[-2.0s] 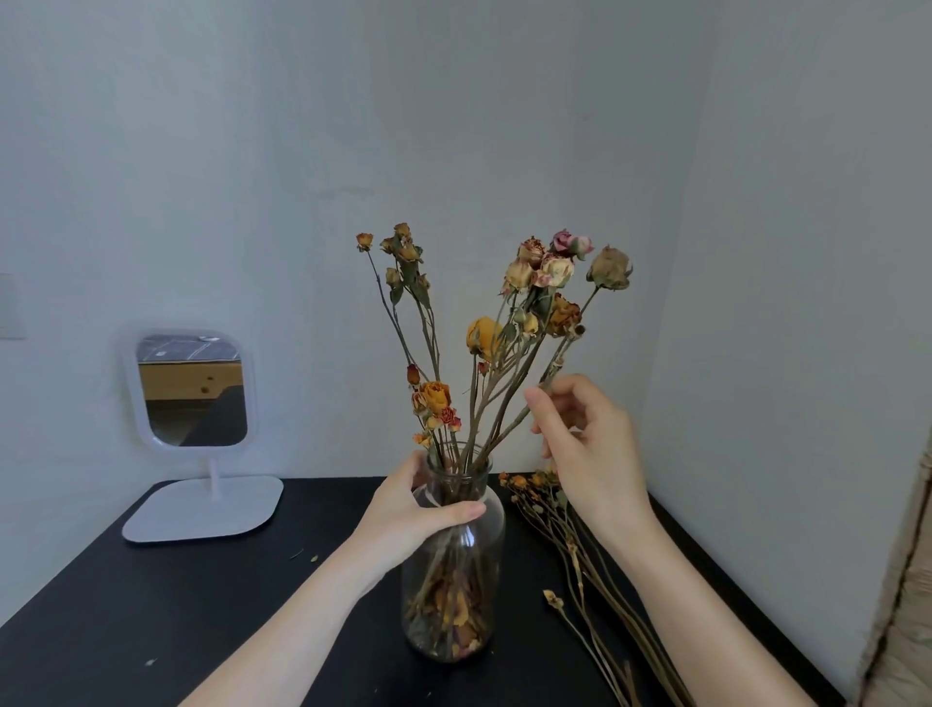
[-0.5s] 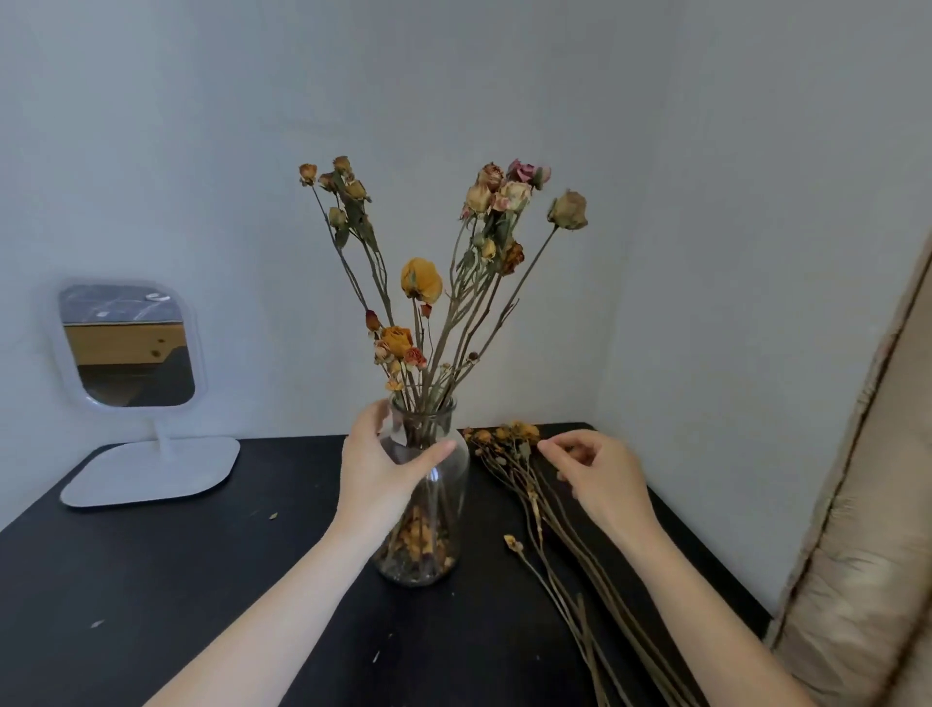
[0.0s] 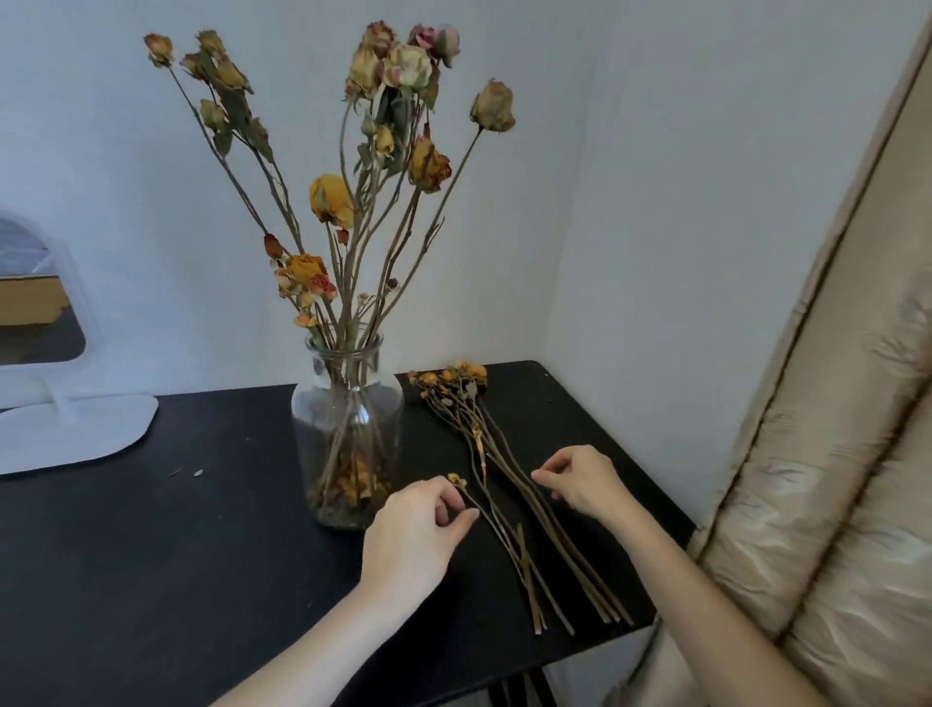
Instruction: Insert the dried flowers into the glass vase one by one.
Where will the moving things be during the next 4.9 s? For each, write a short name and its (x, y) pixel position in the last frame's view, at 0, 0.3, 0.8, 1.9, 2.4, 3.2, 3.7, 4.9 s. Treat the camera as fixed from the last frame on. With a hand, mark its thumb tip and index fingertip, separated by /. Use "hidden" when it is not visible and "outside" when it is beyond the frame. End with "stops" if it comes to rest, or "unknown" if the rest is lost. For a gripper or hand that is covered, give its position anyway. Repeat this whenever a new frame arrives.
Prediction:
large dried yellow rose on a dark stem: (521, 478) (528, 482) (553, 449) (572, 428) (594, 400) (568, 317) (509, 313) (491, 324)
dried orange rose on a long green stem: hidden hidden hidden (522, 444) (542, 422) (454, 183) hidden (167, 125)
left hand: (480, 505)/(467, 510) (484, 494)/(475, 507) (529, 461)/(512, 478) (524, 440)/(516, 460) (534, 389)/(536, 408) (454, 398)/(465, 403) (78, 76)/(126, 110) (252, 151)/(273, 165)
right hand: (529, 472)/(535, 470) (525, 481)/(527, 480) (546, 446)/(552, 446) (567, 422)/(570, 429) (588, 392)/(590, 395) (562, 327)/(560, 323) (500, 322)/(499, 324) (483, 340)/(480, 339)

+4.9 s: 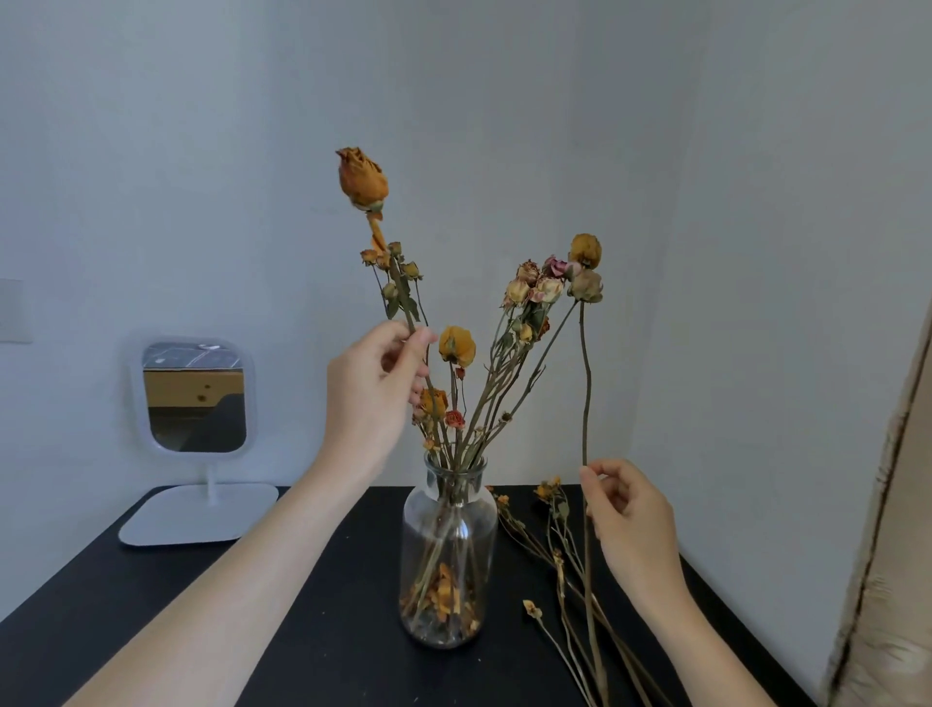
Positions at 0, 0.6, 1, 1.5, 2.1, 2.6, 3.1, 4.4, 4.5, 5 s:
clear glass vase: (447, 557) (447, 557) (447, 557) (452, 559) (432, 569) (422, 568) stops
large dried yellow rose on a dark stem: (585, 459) (581, 463) (580, 457) (616, 407) (681, 351) (698, 302) (632, 259) (441, 407) (441, 404) (429, 411)
dried orange rose on a long green stem: (415, 347) (435, 378) (415, 385) stops
left hand: (424, 330)/(435, 336) (441, 355)/(443, 364) (416, 384)/(397, 375) (489, 479)/(432, 452) (470, 510)/(438, 452) (453, 504)/(427, 455) (450, 500)/(424, 454) (445, 502)/(425, 455) (453, 498)/(427, 456) (452, 488)/(435, 469)
right hand: (578, 472)/(575, 472) (574, 474)/(574, 474) (573, 468)/(572, 471) (595, 442)/(591, 442) (604, 411)/(596, 417) (597, 372)/(588, 380) (528, 357)/(520, 369) (420, 418)/(420, 427) (424, 408)/(426, 407) (431, 415)/(432, 399)

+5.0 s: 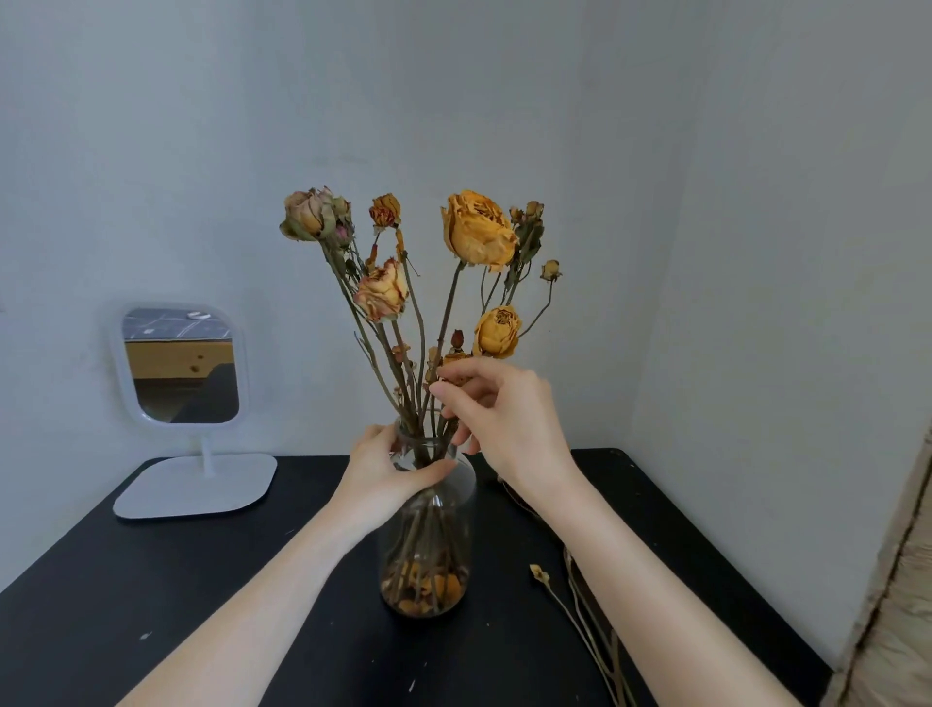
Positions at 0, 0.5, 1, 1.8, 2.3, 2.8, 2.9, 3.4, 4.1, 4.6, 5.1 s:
small dried yellow rose on a thin stem: hidden hidden (580, 599) (575, 575) (576, 570) (558, 579) (558, 580) (554, 581) (543, 543) (541, 547) (547, 498)
dried spray of small rosebuds on a brown stem: (605, 568) (605, 568) (649, 601) (669, 564) (671, 545) (674, 544) (673, 544) (670, 543) (677, 501) (683, 501) (700, 453)
short crooked sprig of dried rosebuds: hidden (589, 613) (589, 613) (585, 611) (586, 596) (574, 576) (578, 589) stops
left hand: (458, 457)/(440, 438) (516, 559)/(509, 556) (574, 585)/(563, 602) (573, 544)/(571, 561) (576, 538)/(570, 556) (565, 555)/(552, 563) (567, 561)/(557, 567) (557, 566)/(551, 578) (547, 524)/(548, 538) (535, 543)/(536, 548) (548, 498)/(547, 515)
right hand: (436, 381)/(436, 364) (603, 513)/(603, 505) (622, 611)/(629, 609) (632, 562)/(641, 563) (634, 547)/(647, 551) (638, 545)/(649, 548) (637, 545)/(648, 548) (638, 547)/(648, 549) (647, 512)/(655, 518) (653, 510)/(660, 517) (666, 482)/(670, 486)

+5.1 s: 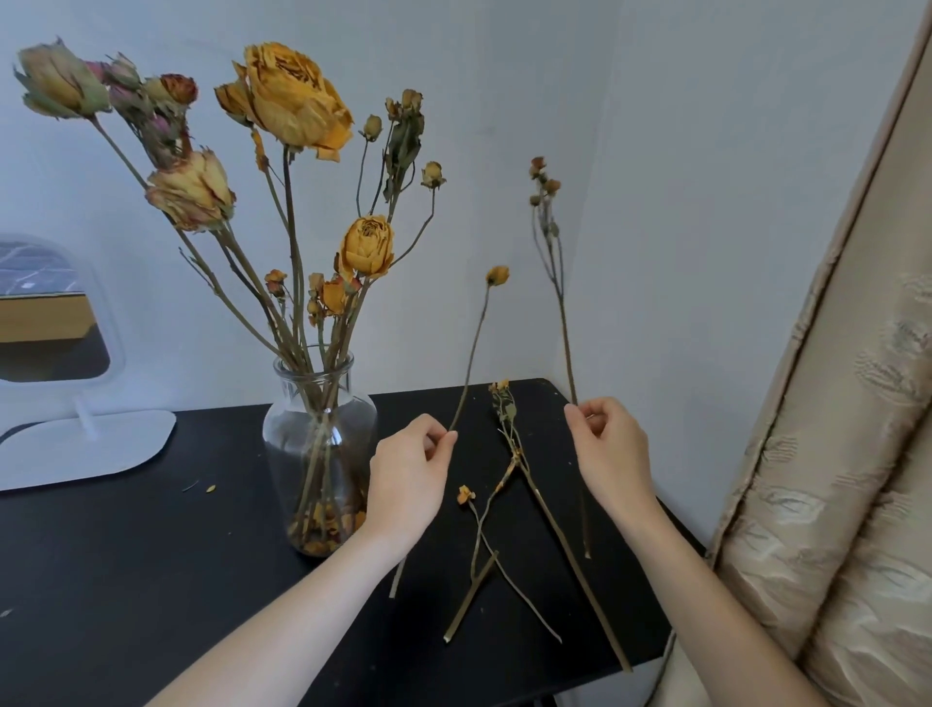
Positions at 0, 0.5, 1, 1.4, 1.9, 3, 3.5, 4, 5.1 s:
small dried yellow rose on a thin stem: (451, 429) (408, 245) outside (89, 3) (248, 78) (284, 280) (273, 272) (288, 297) (299, 310)
dried spray of small rosebuds on a brown stem: (569, 364) (559, 309) (519, 313) (526, 314) (520, 322) (514, 328) (508, 331) (504, 332) (517, 296)
left hand: (452, 429)/(450, 445) (410, 426)/(415, 433) (225, 236)/(232, 256) (262, 274)/(268, 286) (310, 292)/(310, 300) (318, 305)/(313, 299) (315, 288)/(305, 301) (297, 281)/(296, 277) (361, 386)/(290, 366)
right hand: (569, 403)/(572, 406) (542, 371)/(542, 374) (506, 375)/(504, 378) (513, 378)/(512, 378) (507, 380)/(506, 381) (501, 385)/(501, 388) (495, 387)/(494, 389) (493, 388)/(492, 390) (496, 350)/(494, 352)

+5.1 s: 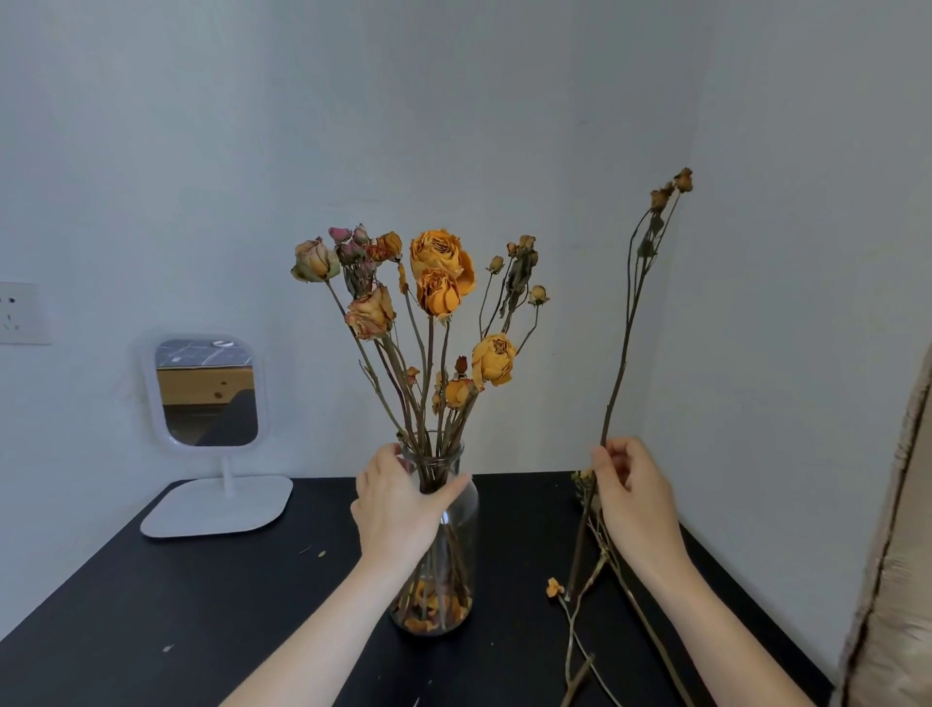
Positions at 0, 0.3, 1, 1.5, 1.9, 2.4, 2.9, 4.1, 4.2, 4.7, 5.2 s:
clear glass vase: (435, 545) (434, 545) (423, 562) (414, 561) (411, 560) (413, 557) (412, 558) (412, 557) (412, 557) (412, 555) (402, 548)
dried spray of small rosebuds on a brown stem: (613, 396) (613, 372) (602, 341) (651, 268) (640, 263) (613, 244) (483, 307) (445, 374) (445, 370) (445, 370) (404, 372)
left hand: (470, 470)/(408, 447) (464, 468)/(415, 450) (460, 491)/(419, 447) (448, 489)/(417, 449) (439, 490)/(410, 441) (442, 487)/(409, 440) (443, 488)/(413, 437) (443, 489)/(411, 438) (441, 492)/(403, 436) (446, 483)/(403, 447) (417, 498)/(356, 453)
right hand: (594, 445)/(592, 447) (584, 433)/(581, 435) (553, 418)/(544, 419) (547, 358)/(534, 365) (533, 358)/(520, 360) (493, 369)/(484, 368) (431, 404)/(433, 401) (424, 374)/(424, 379) (428, 367)/(428, 370) (441, 373)/(441, 361) (591, 465)/(590, 461)

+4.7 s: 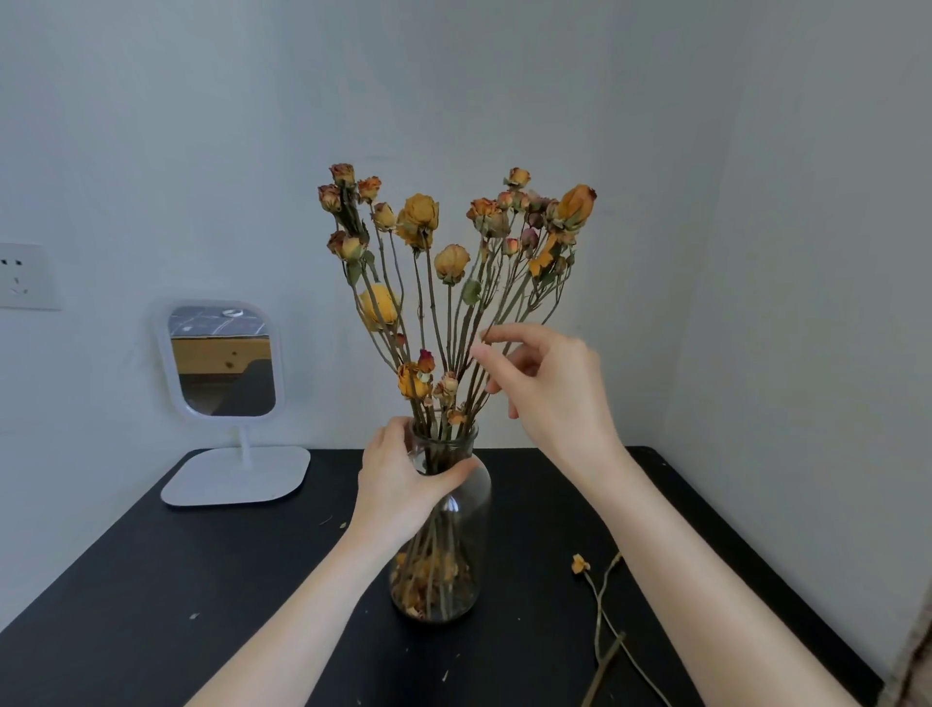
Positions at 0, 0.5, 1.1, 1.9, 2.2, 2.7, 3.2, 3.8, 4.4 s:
dried spray of small rosebuds on a brown stem: (482, 340) (437, 339) stops
short crooked sprig of dried rosebuds: (601, 592) (601, 592) (607, 607) (595, 557) (559, 495) (254, 344) (391, 339) (443, 351) (453, 357)
long thick dried stem with tiny buds: (690, 599) (690, 599) (707, 619) (707, 576) (680, 527) (609, 491) stops
left hand: (476, 458)/(430, 420) (448, 473)/(383, 426) (613, 597)/(591, 602) (593, 554)/(591, 561) (550, 519)/(555, 526) (347, 386)/(359, 392) (426, 379)/(431, 368) (459, 349)/(454, 342) (461, 362)/(454, 355)
right hand: (478, 342)/(476, 330) (629, 443)/(628, 439) (668, 601)/(678, 594) (667, 559)/(673, 564) (644, 513)/(648, 514) (587, 484)/(590, 486) stops

